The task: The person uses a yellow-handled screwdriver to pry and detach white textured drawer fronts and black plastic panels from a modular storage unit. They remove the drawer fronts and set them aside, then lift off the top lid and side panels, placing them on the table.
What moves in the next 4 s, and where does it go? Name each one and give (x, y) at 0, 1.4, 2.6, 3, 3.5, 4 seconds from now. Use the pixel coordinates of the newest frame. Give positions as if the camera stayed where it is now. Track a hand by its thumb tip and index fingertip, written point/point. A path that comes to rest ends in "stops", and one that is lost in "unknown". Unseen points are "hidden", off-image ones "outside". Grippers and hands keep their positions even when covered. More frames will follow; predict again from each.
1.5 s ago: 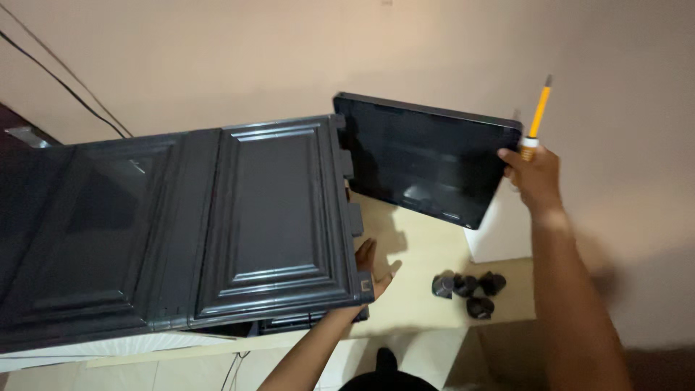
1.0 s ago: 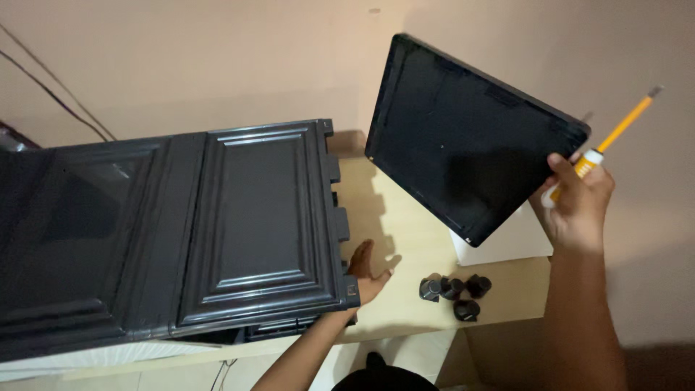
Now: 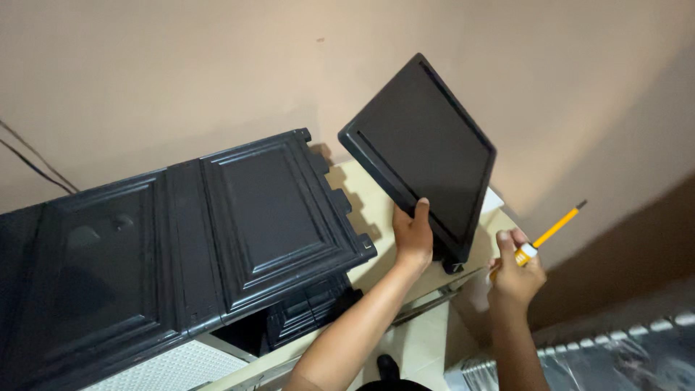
black square plastic lid panel: (421, 155) (437, 195) (441, 191) (442, 193) (439, 199) (439, 199)
yellow-handled screwdriver: (532, 249) (505, 306) (513, 317) (502, 320) (448, 315) (358, 357)
left hand: (423, 201)/(417, 186) (387, 203)/(392, 202) (393, 195)/(389, 201) (389, 202)/(394, 206) (399, 271)/(408, 269) (353, 340)/(359, 333)
right hand: (502, 234)/(511, 231) (485, 301)/(481, 296) (497, 310)/(491, 313) (485, 318)/(481, 318) (443, 315)/(433, 309) (362, 357)/(351, 363)

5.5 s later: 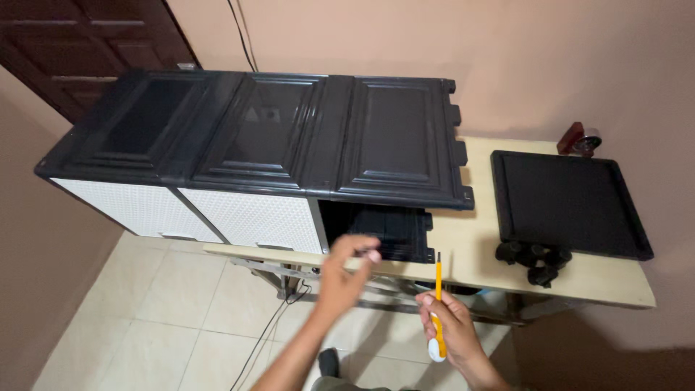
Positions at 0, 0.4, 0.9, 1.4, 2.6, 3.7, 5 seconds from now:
yellow-handled screwdriver: (438, 310) (391, 288) (372, 241) (349, 247) (345, 258) (348, 276) (366, 303)
black plastic modular storage unit: (261, 157) (261, 157) (288, 159) (289, 163) (294, 158) (298, 157) (294, 171)
left hand: (373, 255)/(374, 242) (295, 157)/(290, 151) (307, 87)/(295, 67) (321, 81)/(301, 80) (328, 68)/(297, 62) (311, 85)/(274, 62) (297, 201)/(256, 168)
right hand: (428, 300)/(420, 302) (381, 272)/(380, 291) (362, 221)/(357, 232) (346, 220)/(334, 247) (330, 242)/(319, 254) (334, 265)/(342, 276) (360, 281)/(360, 287)

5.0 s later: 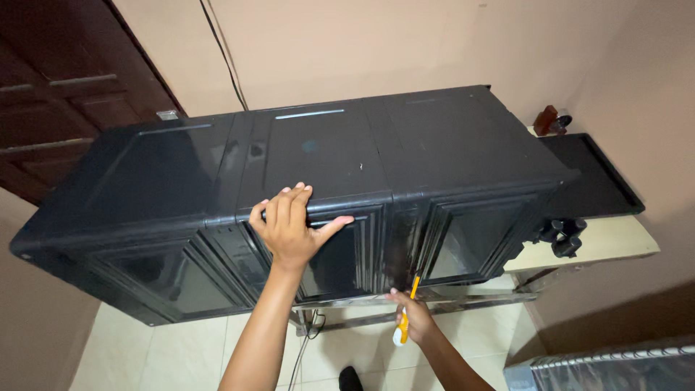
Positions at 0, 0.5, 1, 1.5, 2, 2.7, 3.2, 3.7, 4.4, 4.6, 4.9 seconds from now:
yellow-handled screwdriver: (406, 312) (409, 311) (429, 303) (444, 316) (468, 323) (480, 317) (511, 265) (459, 188) (332, 161) (332, 160) (342, 158)
left hand: (351, 216)/(306, 191) (349, 223)/(304, 197) (346, 228)/(301, 205) (343, 228)/(300, 205) (338, 225)/(298, 202) (355, 231)/(311, 198) (453, 253)/(436, 202) (475, 225)/(451, 181) (355, 174)/(332, 158) (358, 176)/(328, 155) (369, 183)/(329, 157)
right hand: (394, 292)/(395, 297) (394, 295)/(395, 294) (419, 288)/(416, 279) (436, 300)/(429, 300) (473, 324)/(468, 311) (490, 337)/(475, 302) (515, 283)/(512, 249) (483, 215)/(485, 182) (546, 174)/(556, 151) (537, 176)/(548, 152) (519, 180)/(532, 157)

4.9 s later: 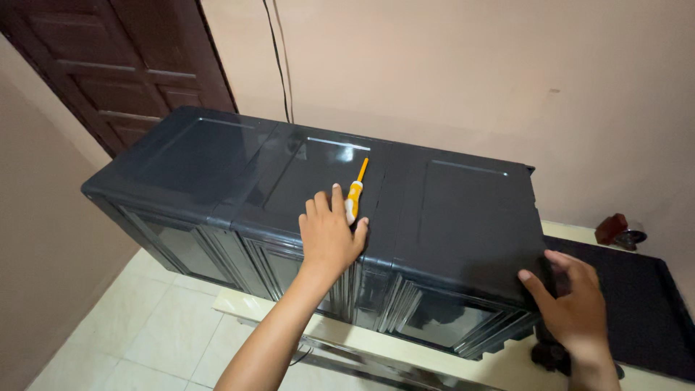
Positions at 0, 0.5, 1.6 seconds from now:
left hand: (365, 223)/(335, 186) (421, 239)/(399, 191) (462, 183)/(429, 152)
right hand: (525, 275)/(550, 255) (548, 265)/(550, 256) (554, 249)/(541, 251)

